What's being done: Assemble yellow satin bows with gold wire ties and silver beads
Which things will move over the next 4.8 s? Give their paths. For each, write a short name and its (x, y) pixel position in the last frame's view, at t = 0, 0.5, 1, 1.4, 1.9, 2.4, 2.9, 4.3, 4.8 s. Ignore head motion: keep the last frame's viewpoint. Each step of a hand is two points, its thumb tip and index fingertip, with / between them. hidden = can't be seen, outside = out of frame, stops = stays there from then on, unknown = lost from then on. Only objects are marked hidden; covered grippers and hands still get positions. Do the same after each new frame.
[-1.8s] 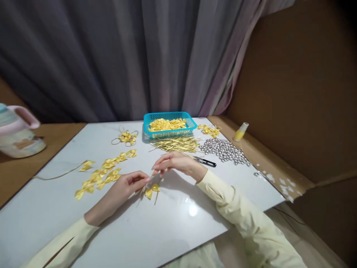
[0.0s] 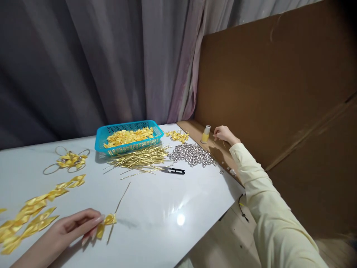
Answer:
yellow satin bow with gold wire tie: (107, 223) (106, 223) (107, 223) (107, 223) (107, 223) (107, 223) (100, 236) stops
thin gold thread: hidden hidden (208, 137) (208, 137) (210, 138) (212, 138) (215, 140) (144, 215) (150, 221)

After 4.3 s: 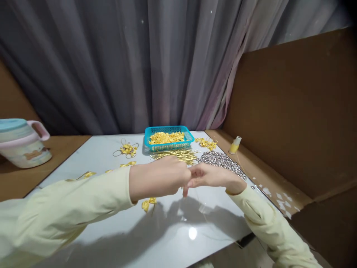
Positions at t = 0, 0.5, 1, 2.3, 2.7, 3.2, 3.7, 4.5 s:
yellow satin bow with gold wire tie: (148, 203) (148, 203) (152, 201) (167, 194) (164, 190) (164, 185) (164, 185) (164, 182)
thin gold thread: (192, 190) (191, 199) (179, 186) (177, 196) (172, 193) (174, 182) (171, 192) (174, 190)
left hand: (172, 178)/(171, 193) (162, 180)/(159, 183) (153, 199)/(150, 204) (167, 187)/(163, 196) (165, 185)/(163, 187) (164, 183)/(164, 187) (164, 179)/(165, 187) (163, 177)/(163, 189)
right hand: (186, 189)/(182, 191) (184, 189)/(183, 191) (178, 178)/(177, 179) (167, 188)/(169, 189) (166, 184)/(166, 187) (174, 175)/(172, 177) (169, 182)/(169, 186) (175, 181)/(171, 181)

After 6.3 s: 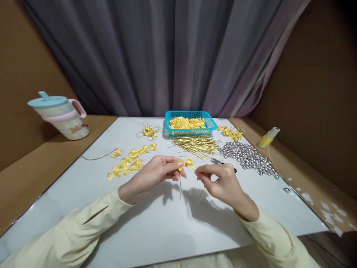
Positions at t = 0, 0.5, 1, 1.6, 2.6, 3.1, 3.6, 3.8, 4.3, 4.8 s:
yellow satin bow with gold wire tie: (186, 164) (185, 163) (185, 162) (186, 162) (186, 158) (187, 160) (188, 174) (188, 171) stops
thin gold thread: (197, 175) (200, 190) (198, 194) (199, 194) (200, 188) (205, 180) (195, 185) stops
left hand: (184, 164)/(187, 172) (185, 163)/(186, 172) (185, 163)/(186, 171) (185, 165)/(186, 173) (185, 162)/(188, 174) (188, 165)/(186, 179) (193, 175)/(188, 187) (190, 167)/(189, 182) (186, 165)/(188, 184) (186, 167)/(183, 183)
right hand: (203, 175)/(197, 180) (200, 175)/(193, 179) (196, 176)/(191, 181) (195, 175)/(190, 181) (199, 174)/(191, 178) (201, 168)/(197, 172) (195, 172)/(194, 175) (195, 169)/(193, 172) (196, 167)/(193, 169) (195, 167)/(193, 167)

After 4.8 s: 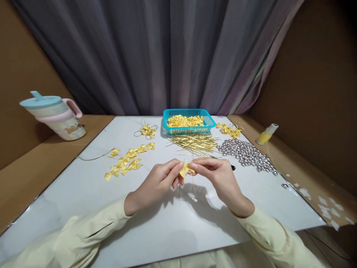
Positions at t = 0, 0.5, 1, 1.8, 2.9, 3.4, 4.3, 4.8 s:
yellow satin bow with gold wire tie: (186, 170) (185, 169) (183, 163) (182, 161) (184, 162) (183, 162) (181, 158) (182, 155)
thin gold thread: (194, 184) (194, 184) (191, 182) (194, 181) (194, 171) (192, 171) (188, 184) (188, 180)
left hand: (184, 166)/(180, 182) (186, 166)/(187, 177) (184, 162)/(184, 175) (183, 160)/(182, 173) (184, 161)/(182, 175) (183, 161)/(182, 174) (180, 157)/(180, 171) (180, 156)/(182, 168)
right hand: (193, 166)/(190, 166) (193, 165)/(189, 165) (197, 173)/(191, 174) (201, 172)/(191, 171) (201, 174)/(193, 177) (198, 174)/(189, 177) (186, 168)/(183, 171) (188, 166)/(184, 169)

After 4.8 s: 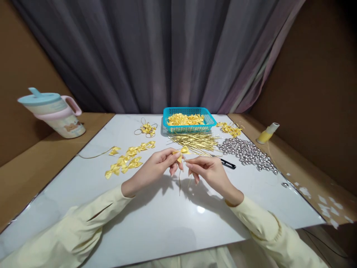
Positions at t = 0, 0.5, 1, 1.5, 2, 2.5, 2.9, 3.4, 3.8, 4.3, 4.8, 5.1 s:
yellow satin bow with gold wire tie: (183, 153) (183, 153) (184, 157) (184, 156) (183, 155) (183, 156) (185, 163) (187, 164) (187, 165) (187, 164) (186, 161) (184, 157)
thin gold thread: (189, 179) (189, 165) (190, 166) (190, 165) (190, 164) (190, 165) (190, 172) (192, 174) (193, 176) (194, 177) (195, 179) (191, 166)
left hand: (181, 154)/(183, 166) (182, 154)/(179, 168) (184, 157)/(180, 170) (183, 156)/(179, 169) (182, 154)/(186, 166) (181, 155)/(177, 170) (184, 160)/(178, 176) (186, 159)/(183, 174) (187, 161)/(184, 174) (187, 160)/(184, 176) (185, 158)/(182, 172) (183, 155)/(178, 170)
right hand: (189, 165)/(185, 167) (193, 165)/(189, 166) (194, 166)/(190, 171) (194, 167)/(190, 171) (194, 166)/(191, 171) (194, 167)/(191, 172) (194, 163)/(193, 166) (193, 161)/(192, 164) (194, 160)/(193, 164) (194, 159)/(194, 164) (196, 159)/(194, 162) (195, 165)/(191, 172)

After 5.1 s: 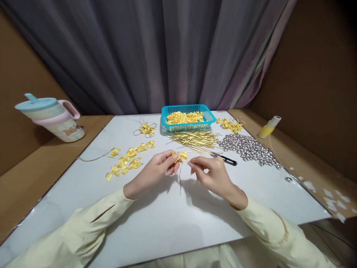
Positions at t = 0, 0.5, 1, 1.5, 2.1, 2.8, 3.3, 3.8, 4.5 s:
yellow satin bow with gold wire tie: (181, 156) (182, 157) (181, 155) (181, 156) (182, 155) (184, 158) (186, 161) (185, 167) (186, 167)
thin gold thread: (189, 165) (189, 165) (188, 165) (193, 181) (197, 187) (197, 182) (199, 187) (194, 171) (194, 172)
left hand: (180, 155)/(176, 170) (181, 155)/(176, 170) (180, 153)/(174, 168) (180, 155)/(178, 168) (179, 157)/(179, 169) (181, 163)/(177, 176) (183, 165)/(181, 177) (183, 167)/(183, 177) (181, 170)/(189, 169)

